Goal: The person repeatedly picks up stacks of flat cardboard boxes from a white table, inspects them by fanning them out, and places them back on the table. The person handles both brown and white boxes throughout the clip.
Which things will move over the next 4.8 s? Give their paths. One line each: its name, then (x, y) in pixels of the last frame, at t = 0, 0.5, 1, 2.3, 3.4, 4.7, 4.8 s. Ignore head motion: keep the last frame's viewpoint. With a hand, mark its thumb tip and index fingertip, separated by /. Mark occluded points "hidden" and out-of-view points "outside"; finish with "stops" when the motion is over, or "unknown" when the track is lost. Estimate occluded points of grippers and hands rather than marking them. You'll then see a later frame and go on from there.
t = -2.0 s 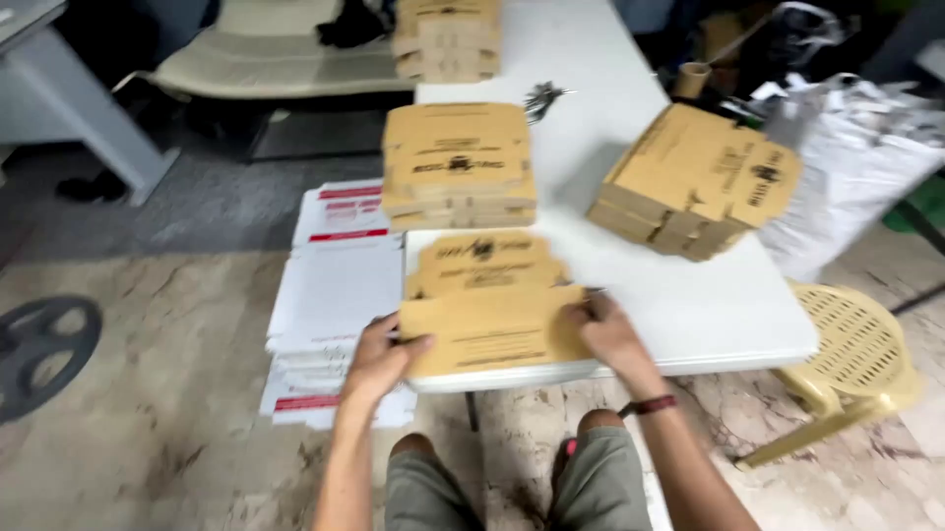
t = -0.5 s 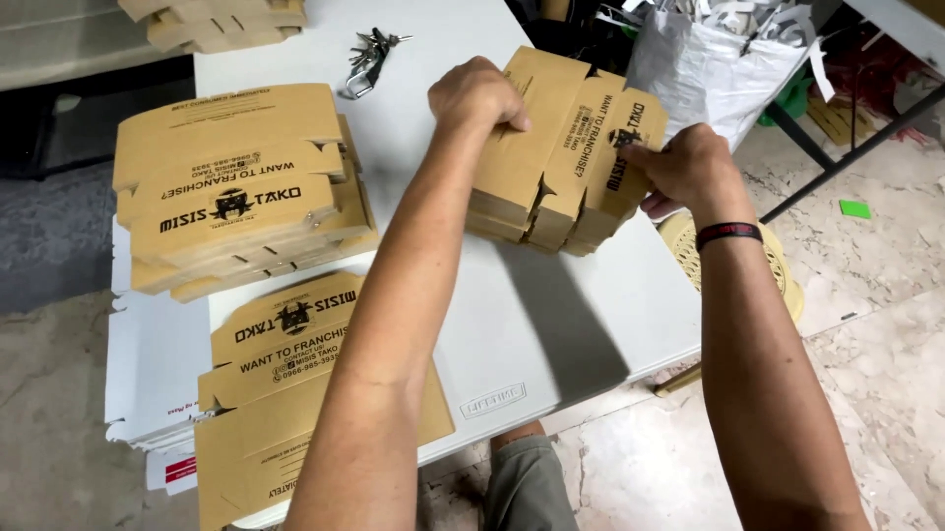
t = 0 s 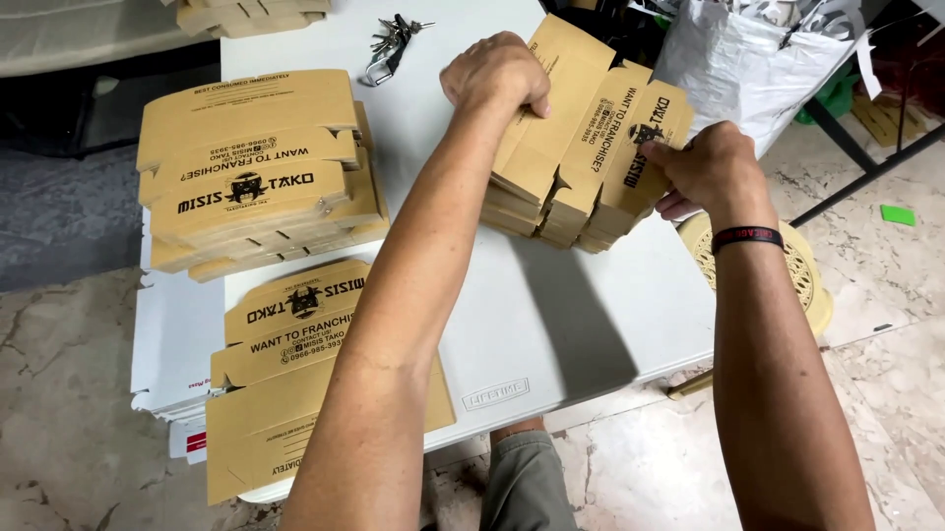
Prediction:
bundle of flat brown boxes: (588, 130) (615, 102) (625, 282) (447, 381) outside outside outside
left hand: (548, 115)/(522, 95) (592, 62)/(589, 56) (473, 302)/(356, 230) unknown
right hand: (643, 148)/(669, 186) (670, 150)/(674, 170) (670, 264)/(678, 246) (386, 327)/(383, 286) outside outside outside

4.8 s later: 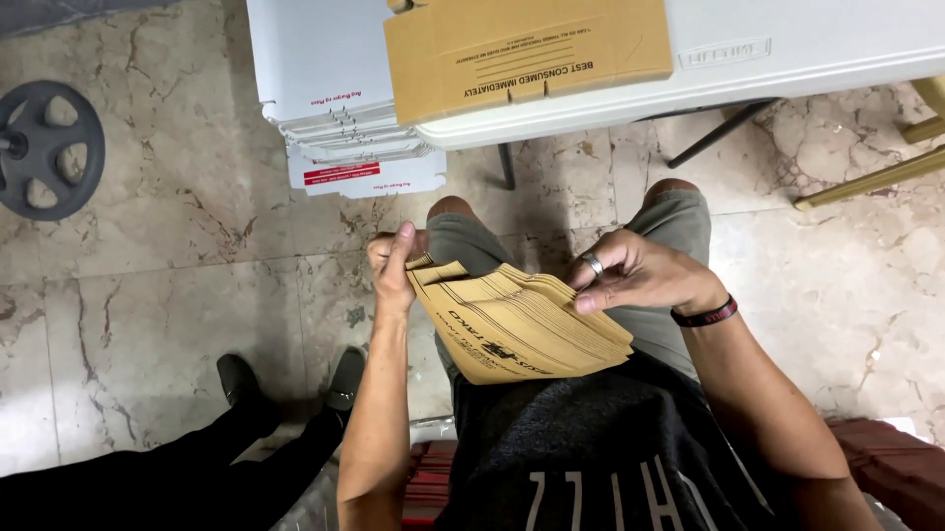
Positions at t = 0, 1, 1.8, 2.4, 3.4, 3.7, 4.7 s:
right hand: (573, 313)/(557, 308) (567, 272)/(528, 239) (568, 293)/(530, 261) (550, 323)/(545, 319) (556, 333)/(522, 297) (560, 305)/(522, 276) (556, 336)/(527, 299)

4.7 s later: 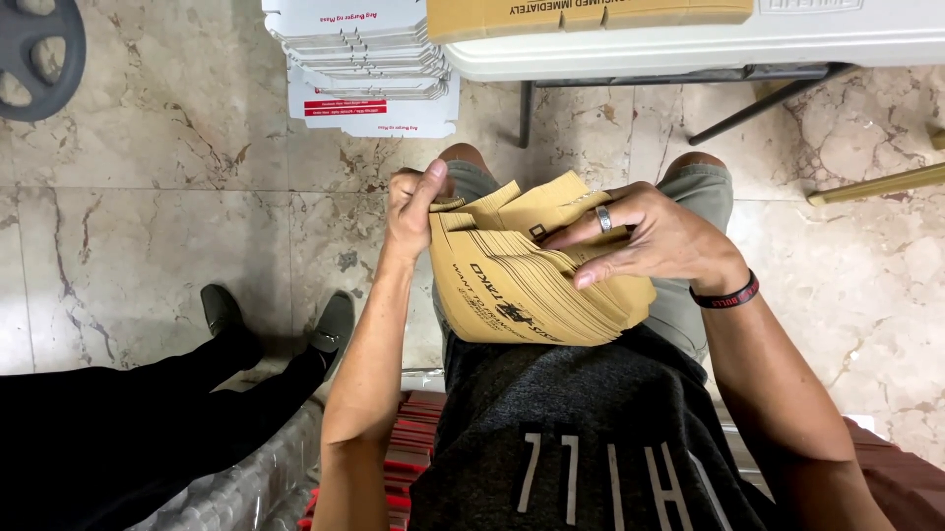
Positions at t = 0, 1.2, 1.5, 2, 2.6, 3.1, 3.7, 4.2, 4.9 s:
thin bundle of flat brown boxes: (588, 16) (588, 16) (588, 16) (588, 16) (588, 16) (588, 16) (588, 16) (588, 16) outside
bundle of flat brown boxes: (537, 268) (535, 268) (526, 267) (530, 264) (532, 264) (539, 270) (560, 228) (586, 183) outside
left hand: (440, 167)/(436, 219) (442, 167)/(431, 219) (444, 166)/(434, 218) (445, 165)/(436, 218) (446, 165)/(435, 218) (470, 167)/(499, 187) (527, 193)/(523, 144) (489, 206)/(505, 181) outside
right hand: (574, 292)/(548, 251) (567, 290)/(541, 236) (579, 273)/(546, 240) (561, 300)/(540, 242) (564, 273)/(545, 233) (581, 318)/(603, 253) (619, 148)/(630, 144) outside outside

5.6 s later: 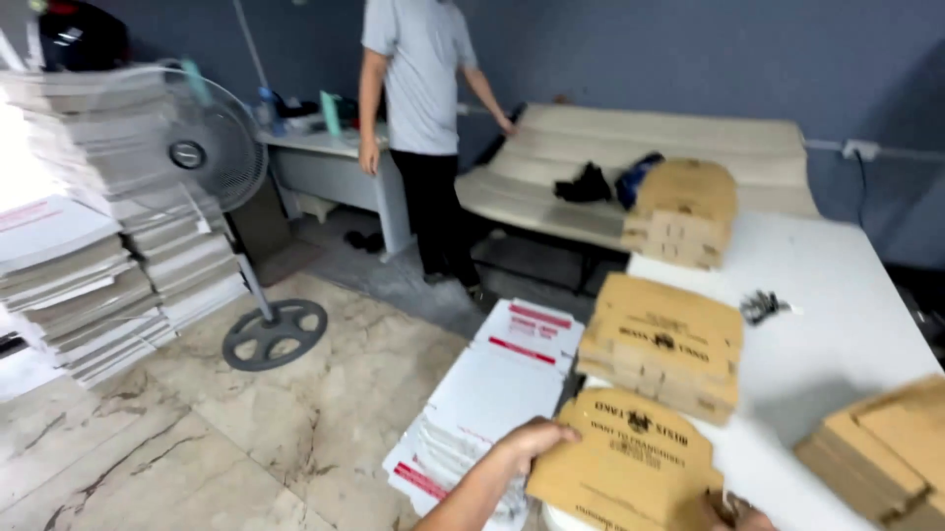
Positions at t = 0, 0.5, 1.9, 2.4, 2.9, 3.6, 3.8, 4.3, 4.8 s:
thin bundle of flat brown boxes: (628, 465) (665, 443) (695, 284) (670, 326) (678, 347) (671, 360) (669, 368) (663, 379) (663, 371)
bundle of flat brown boxes: (628, 457) (666, 435) (695, 281) (671, 322) (678, 346) (669, 362) (668, 370) (663, 379) (664, 370)
tall stack of flat brown boxes: (660, 342) (660, 342) (660, 342) (660, 342) (660, 342) (660, 342) (660, 342) (660, 342) (661, 391)
left hand: (577, 439)/(580, 441) (586, 440)/(578, 403) (632, 299)/(616, 279) (626, 313)/(606, 310) (722, 278)/(687, 282) (721, 270)/(678, 293) (719, 279)/(676, 303) (652, 227)/(643, 263) (578, 336)/(590, 358)
right hand: (698, 468)/(711, 469) (743, 495)/(771, 450) (778, 316)/(775, 326) (752, 350)/(759, 369) (649, 395)/(650, 389) (652, 423)/(643, 440) (653, 389)/(654, 395) (675, 425)/(661, 434) (773, 390)/(722, 393)

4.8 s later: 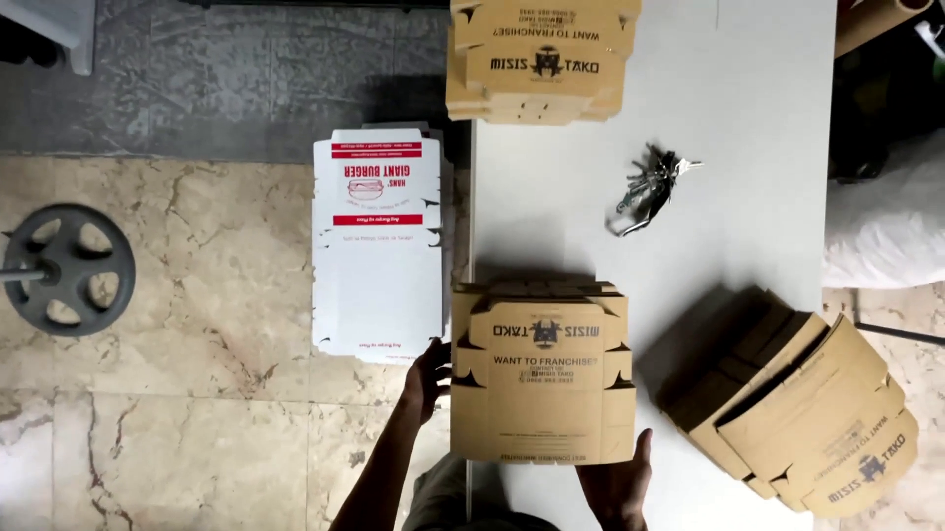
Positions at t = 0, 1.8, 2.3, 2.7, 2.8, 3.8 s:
thin bundle of flat brown boxes: (542, 378) (535, 192) stops
bundle of flat brown boxes: (542, 378) (538, 193) stops
tall stack of flat brown boxes: (542, 369) (539, 266) stops
left hand: (438, 336)/(461, 347) (480, 420)/(469, 412) unknown
right hand: (649, 424)/(600, 393) outside (612, 506)/(616, 505) (607, 516)/(634, 489) (606, 518)/(635, 493) outside

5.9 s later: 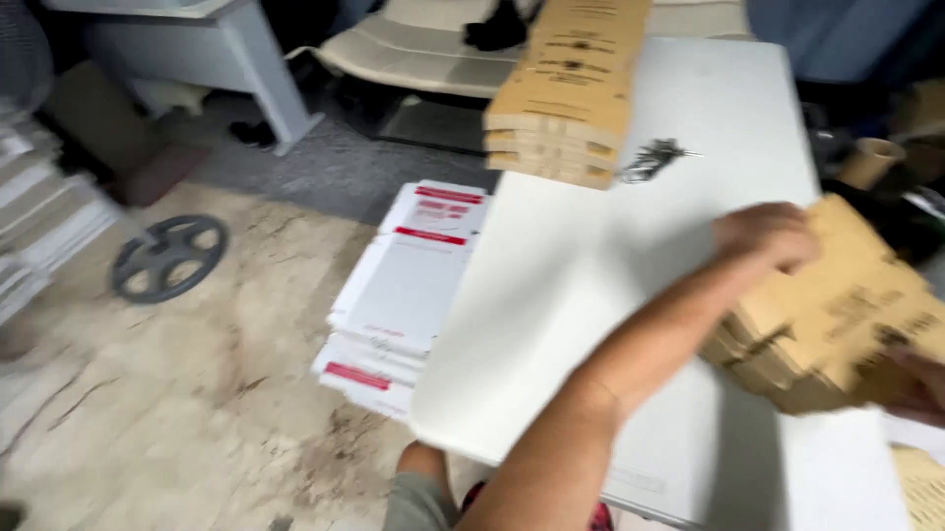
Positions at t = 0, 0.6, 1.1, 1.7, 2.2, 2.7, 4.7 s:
bundle of flat brown boxes: (842, 302) (905, 329) (627, 375) (608, 371) (605, 410) outside outside
left hand: (777, 263)/(786, 256) (873, 295)/(862, 275) (537, 370)/(491, 277) (533, 394)/(522, 320) (521, 431)/(508, 343) outside outside/(367, 491)
right hand: (887, 355)/(878, 364) outside (641, 385)/(695, 359) (648, 399)/(692, 326) (586, 438)/(641, 409) outside outside

